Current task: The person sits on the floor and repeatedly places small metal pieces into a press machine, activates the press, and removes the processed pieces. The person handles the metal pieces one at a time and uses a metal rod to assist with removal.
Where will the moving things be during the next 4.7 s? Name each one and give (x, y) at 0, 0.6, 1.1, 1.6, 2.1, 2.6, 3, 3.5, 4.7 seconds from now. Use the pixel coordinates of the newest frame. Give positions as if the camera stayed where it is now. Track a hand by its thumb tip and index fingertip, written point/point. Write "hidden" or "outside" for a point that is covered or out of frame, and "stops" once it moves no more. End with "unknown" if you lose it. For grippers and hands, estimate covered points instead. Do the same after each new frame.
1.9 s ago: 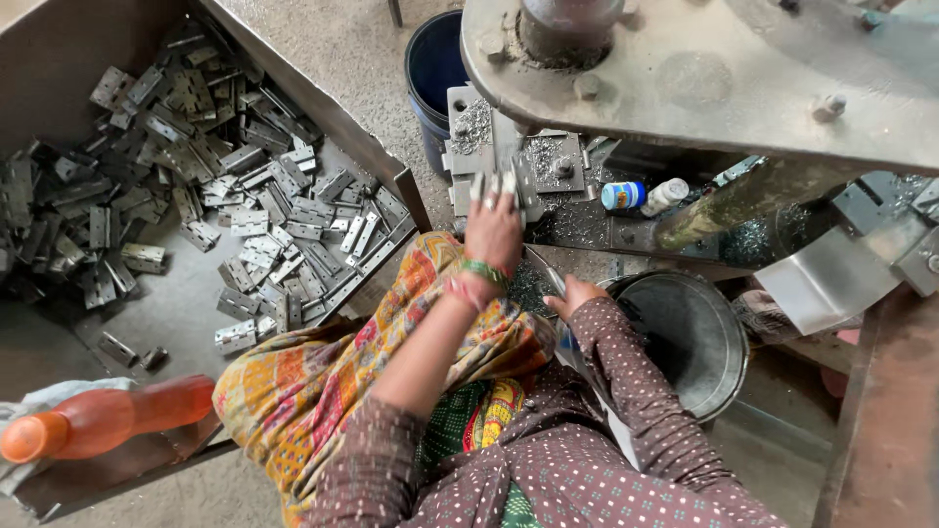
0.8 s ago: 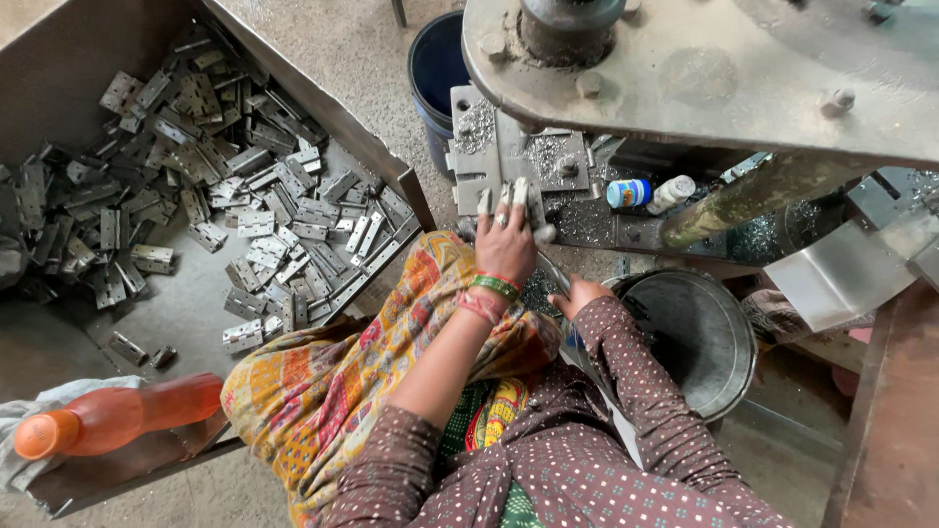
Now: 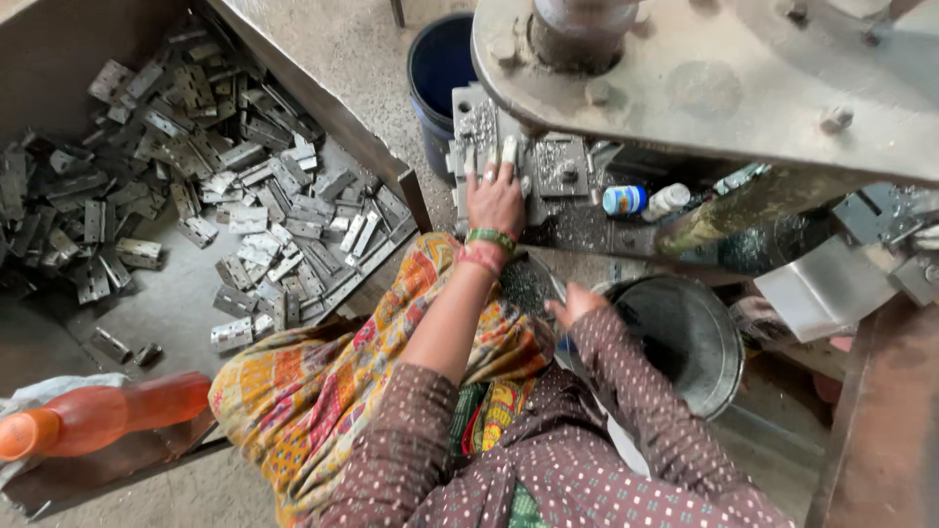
metal lever handle: (553, 282) (553, 278) (551, 279) (545, 293) (551, 292) (549, 291) (561, 289) (589, 266) (557, 275)
steel hinge: (516, 161) (518, 153) (516, 148) (516, 145) (515, 136) (511, 123) (509, 132) stops
steel hinge: hidden hidden hidden hidden hidden hidden hidden (272, 306) (529, 200)
left hand: (513, 187)/(513, 185) (512, 185)/(511, 182) (512, 177)/(510, 172) (511, 190)/(508, 193) (512, 177)/(510, 181) (512, 171)/(512, 174) (518, 197)/(511, 192) (301, 291)/(275, 287) (524, 235)/(519, 224)
right hand: (550, 308)/(571, 306) (547, 304)/(570, 297) (547, 302)/(569, 295) (545, 309)/(558, 304) (541, 304)/(554, 299) (545, 306)/(559, 302) (555, 309)/(571, 293) (589, 295)/(611, 280) (549, 309)/(580, 288)

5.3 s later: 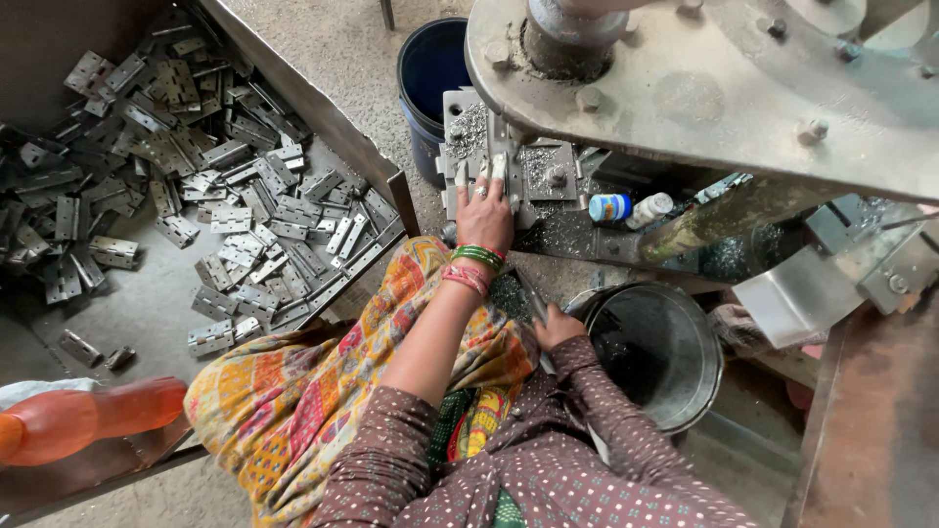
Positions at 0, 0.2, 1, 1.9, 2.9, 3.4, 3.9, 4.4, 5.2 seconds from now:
metal lever handle: (536, 302) (538, 298) (542, 290) (538, 279) (538, 282) (533, 300) (532, 299) (534, 300) (542, 301)
steel hinge: (508, 173) (507, 173) (504, 149) (509, 216) (513, 193) (505, 168) (505, 159) (505, 149) hidden
left hand: (503, 205)/(504, 201) (504, 208)/(502, 203) (499, 182)/(500, 178) (505, 226)/(514, 206) (507, 217)/(501, 204) (503, 197)/(500, 191) (503, 195)/(499, 184) stops
right hand: (534, 316)/(549, 308) (532, 321)/(552, 305) (533, 312)/(555, 307) (534, 303)/(553, 288) (531, 305)/(555, 289) (531, 315)/(547, 302) (525, 317)/(542, 299) (534, 318)/(548, 308) (535, 325)/(554, 305)

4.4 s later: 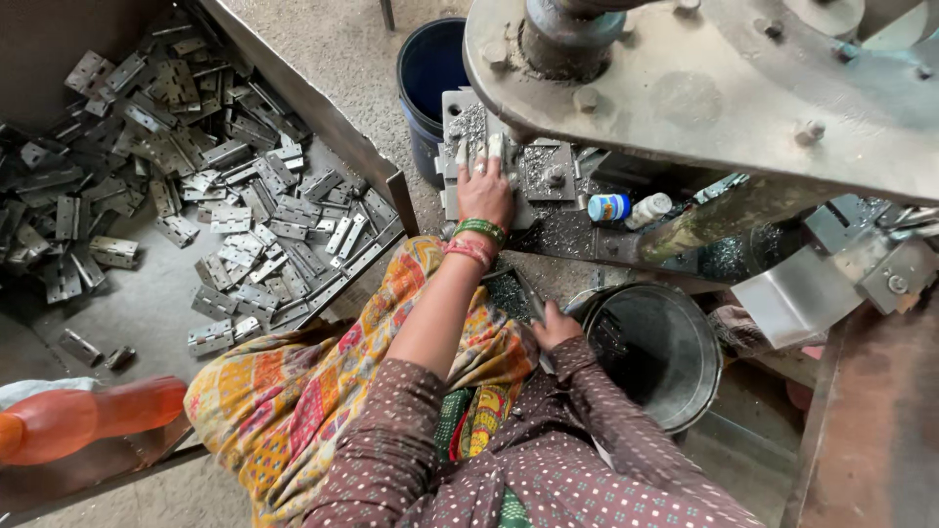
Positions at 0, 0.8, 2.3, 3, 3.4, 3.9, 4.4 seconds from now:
metal lever handle: (534, 301) (541, 301) (575, 275) (558, 277) (543, 281) stops
steel hinge: hidden hidden (255, 261) (317, 275) (500, 212) (509, 185) (505, 171)
left hand: (504, 185)/(502, 182) (503, 188)/(501, 189) (314, 274)/(275, 256) (323, 278)/(324, 264) (507, 234)/(521, 212) (505, 207)/(501, 201) (504, 202)/(502, 203)
right hand: (534, 318)/(548, 308) (535, 325)/(554, 306) (577, 303)/(599, 289) (556, 302)/(579, 290) (545, 307)/(564, 291) (534, 307)/(563, 288) (538, 302)/(564, 287)

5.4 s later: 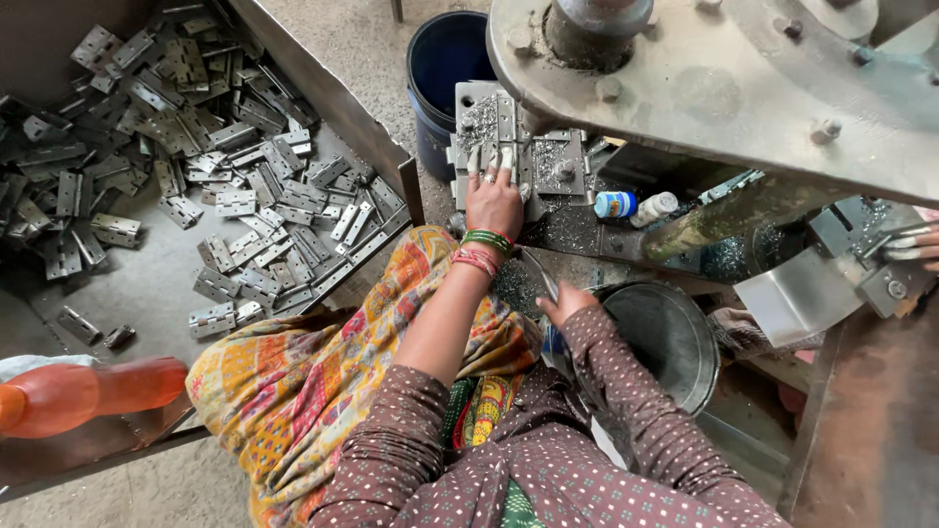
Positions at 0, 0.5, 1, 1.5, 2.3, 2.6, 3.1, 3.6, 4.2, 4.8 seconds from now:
metal lever handle: (546, 279) (545, 279) (543, 290) (539, 298) (538, 276) (538, 276) (543, 278) (544, 283) (544, 283) (569, 272)
steel hinge: (515, 161) (509, 149) (512, 158) (509, 137) (495, 179) (496, 189) (515, 166) (514, 155) (512, 146) (512, 130)
left hand: (511, 192)/(508, 192) (511, 181)/(508, 181) (508, 188)/(505, 188) (504, 176)/(502, 182) (505, 196)/(504, 183) (494, 213)/(479, 186) (511, 193)/(509, 180) (508, 185)/(508, 178) (509, 187)/(508, 185) (414, 209)/(402, 186)
right hand: (539, 303)/(560, 298) (535, 304)/(560, 295) (535, 311)/(560, 296) (534, 315)/(551, 310) (534, 300)/(556, 291) (535, 301)/(558, 292) (538, 303)/(559, 294) (537, 309)/(558, 300) (538, 308)/(559, 301) (562, 297)/(584, 289)

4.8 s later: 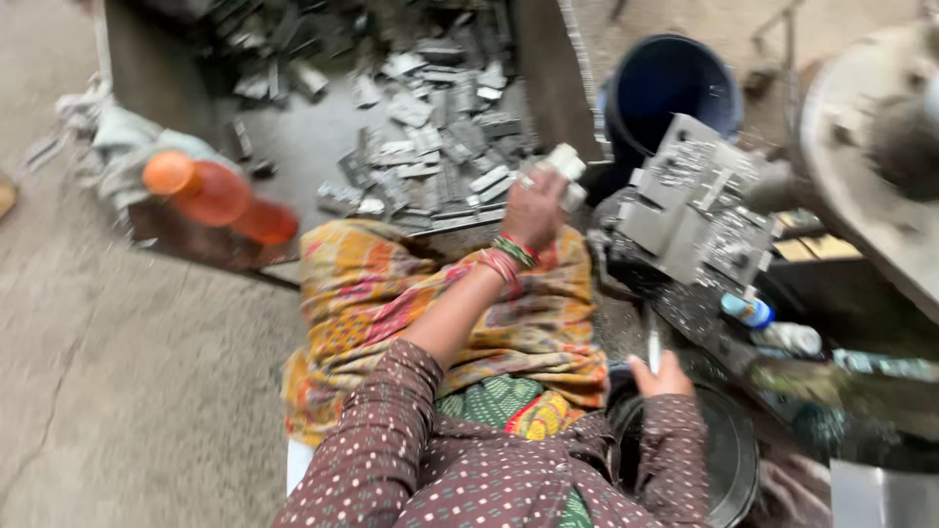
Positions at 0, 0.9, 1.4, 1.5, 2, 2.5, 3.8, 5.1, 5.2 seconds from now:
metal lever handle: (651, 340) (670, 341) (630, 328) (628, 328) (629, 328) (603, 346) (606, 344) (624, 332) (624, 331)
steel hinge: hidden (381, 163) (641, 213) (641, 225) (668, 257) (683, 220) (689, 201) (672, 247) (678, 228)
left hand: (561, 205)/(564, 180) (391, 172)/(371, 151) (625, 225)/(633, 199) (644, 249)/(638, 227) (643, 279)/(645, 262) (653, 248)/(655, 238) (664, 220)/(659, 221) (647, 265)/(645, 254) (655, 249)/(652, 241)
right hand: (631, 358)/(654, 363) (652, 361)/(678, 367) (613, 346)/(638, 354) (610, 343)/(639, 348) (603, 346)/(642, 348) (594, 356)/(610, 360) (591, 355)/(613, 355) (604, 345)/(635, 345) (604, 348)/(634, 349)

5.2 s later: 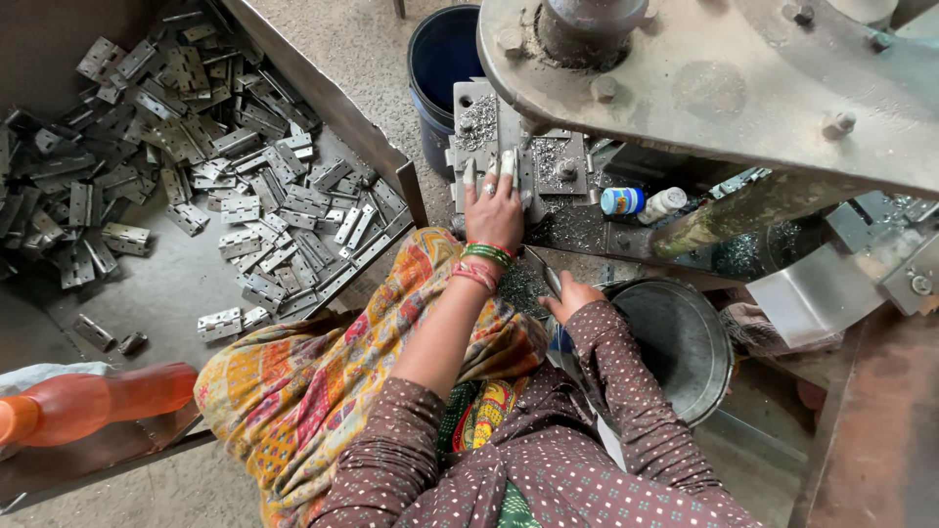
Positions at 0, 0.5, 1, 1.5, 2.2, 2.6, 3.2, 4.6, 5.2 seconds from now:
metal lever handle: (549, 277) (548, 288) (546, 291) (548, 295) (602, 265) (603, 267) (586, 259) (547, 268) (543, 275)
steel hinge: (518, 172) (517, 160) (515, 160) (511, 137) stops
steel hinge: hidden hidden hidden hidden (257, 236) (274, 262) (271, 260) (403, 200) (522, 207)
left hand: (517, 198)/(512, 192) (518, 191)/(513, 183) (515, 191)/(511, 183) (517, 177)/(514, 172) (284, 232)/(261, 223) (297, 261)/(287, 244) (287, 269)/(282, 251) (398, 216)/(395, 192) (520, 234)/(512, 222)
right hand: (541, 302)/(566, 286) (542, 308)/(564, 296) (536, 307)/(558, 291) (538, 306)/(558, 294) (604, 292)/(624, 276) (604, 294)/(625, 278) (585, 286)/(608, 273) (546, 295)/(568, 286) (537, 302)/(562, 287)

